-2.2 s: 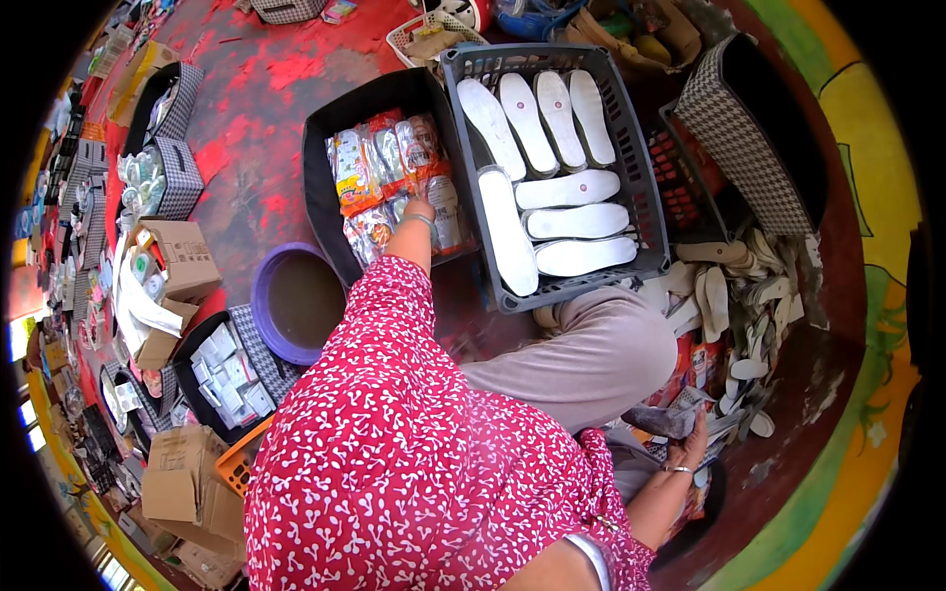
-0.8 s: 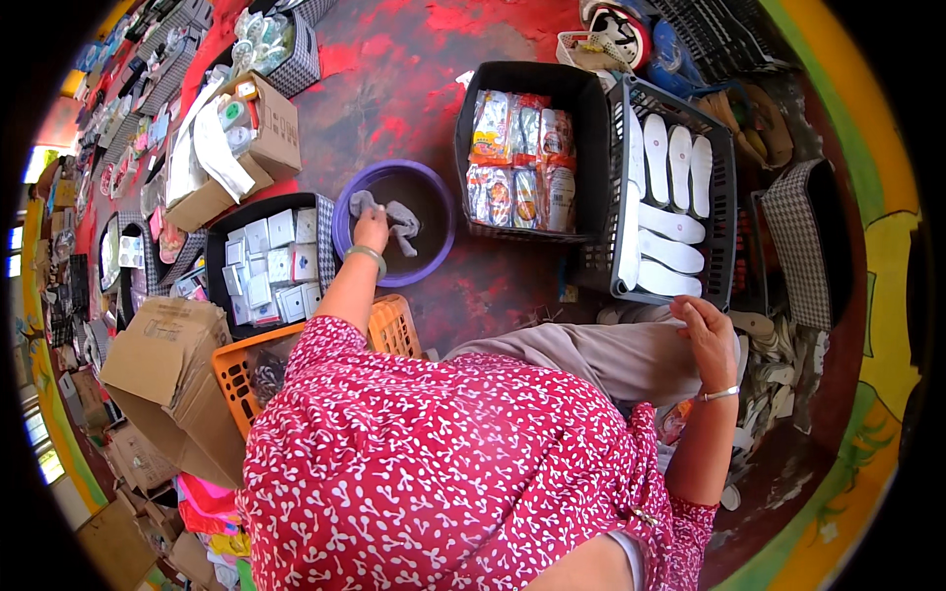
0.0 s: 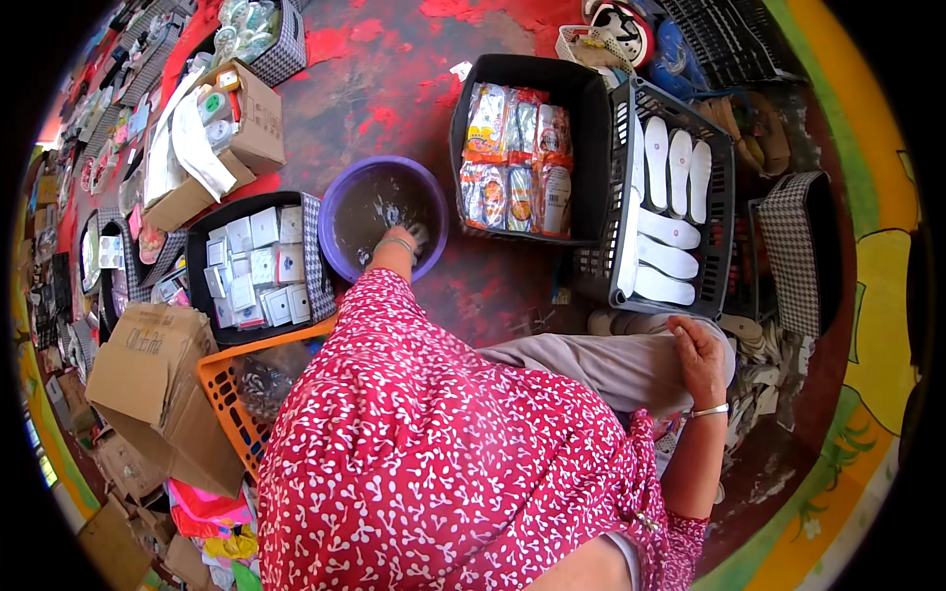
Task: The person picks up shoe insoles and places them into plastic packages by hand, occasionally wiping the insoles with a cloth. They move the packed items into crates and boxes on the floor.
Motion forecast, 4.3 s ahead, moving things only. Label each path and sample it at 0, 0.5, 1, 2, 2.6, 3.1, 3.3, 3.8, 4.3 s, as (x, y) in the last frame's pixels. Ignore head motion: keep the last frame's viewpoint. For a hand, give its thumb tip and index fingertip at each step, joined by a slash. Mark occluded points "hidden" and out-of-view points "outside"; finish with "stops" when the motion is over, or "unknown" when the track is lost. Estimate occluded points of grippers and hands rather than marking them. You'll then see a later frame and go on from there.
gray cloth: (405, 236) (380, 222) (368, 228) (365, 226) (378, 210) (385, 217) (395, 220) (378, 214) (386, 208)
left hand: (412, 245)/(401, 242) (369, 214)/(378, 206) (367, 219)/(365, 210) (349, 189)/(352, 203) (370, 186)/(374, 188) (395, 221)/(385, 216) (390, 210)/(392, 213) (347, 209)/(358, 199) (355, 213)/(368, 194)

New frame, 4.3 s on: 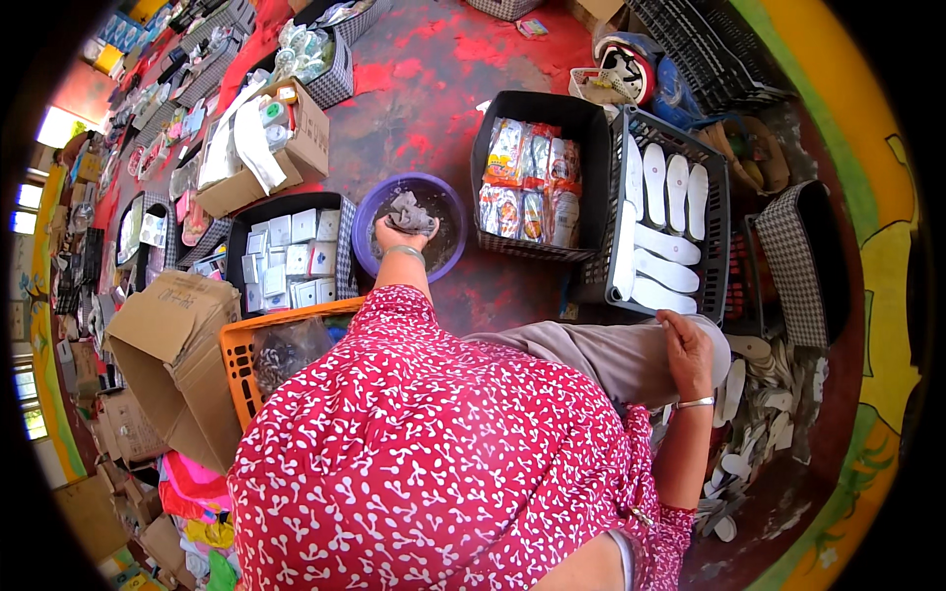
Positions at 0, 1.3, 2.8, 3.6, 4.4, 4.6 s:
gray cloth: (411, 216) (404, 213) (400, 221) (399, 196) (394, 195) (390, 180)
left hand: (384, 217)/(396, 202) (397, 200)/(403, 199) (401, 199)/(399, 206) (398, 178)/(391, 170) (385, 161)/(384, 173) (381, 152)/(380, 164)

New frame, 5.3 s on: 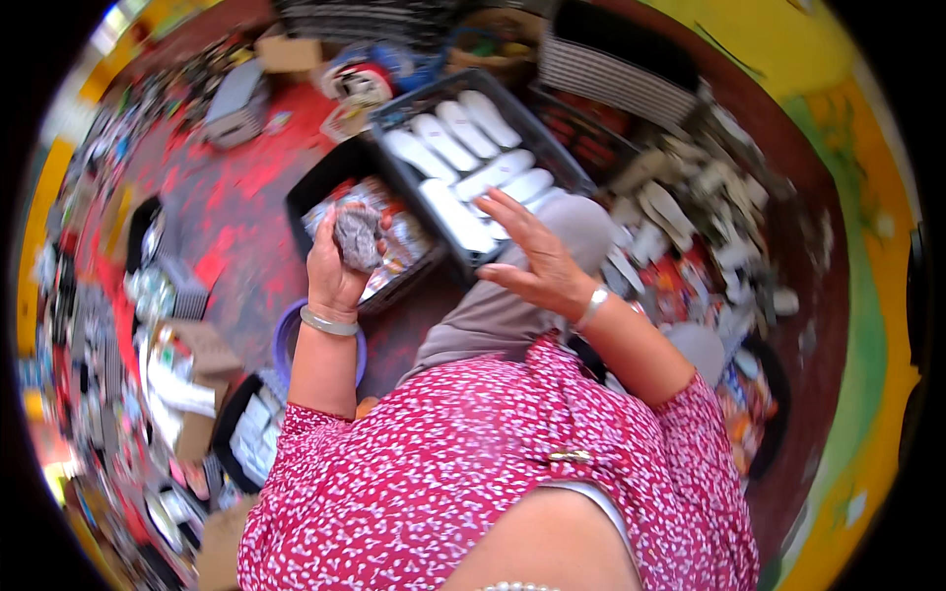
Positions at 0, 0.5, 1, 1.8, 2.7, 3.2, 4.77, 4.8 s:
gray cloth: (358, 236) (701, 254) (756, 265) (754, 235) (752, 287) (762, 295) (772, 356) (771, 358)
orange and white insole package: hidden hidden (644, 314) (644, 314) (644, 314) (644, 314) (605, 326) (607, 323)
left hand: (332, 211)/(358, 208) (690, 217)/(704, 223) (758, 245)/(760, 267) (722, 153)/(733, 163) (777, 286)/(782, 273) (789, 275)/(777, 266) (622, 316)/(622, 317) (625, 312)/(625, 313)
right hand: (484, 276)/(485, 202) (691, 253)/(708, 235) (782, 265)/(769, 247) (773, 282)/(771, 274) (746, 304)/(738, 291) (764, 317)/(755, 316) (773, 351)/(785, 337) (773, 351)/(785, 337)

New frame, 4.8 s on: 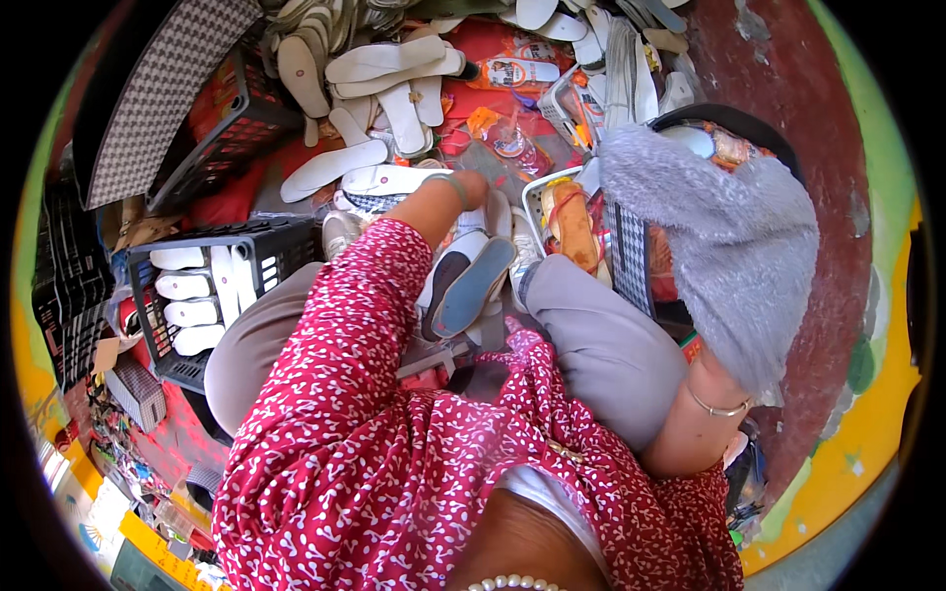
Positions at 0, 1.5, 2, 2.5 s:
gray cloth: (724, 236) (376, 317) (482, 227) (484, 235)
orange and white insole package: (473, 220) (277, 277) (381, 400) (387, 352)
left hand: (477, 196)/(480, 191) (219, 227)/(294, 193) (410, 368)/(418, 229) (397, 360)/(456, 273)
right hand: (723, 210)/(738, 160) (324, 306)/(260, 257) (380, 195)/(342, 136) (369, 221)/(353, 210)

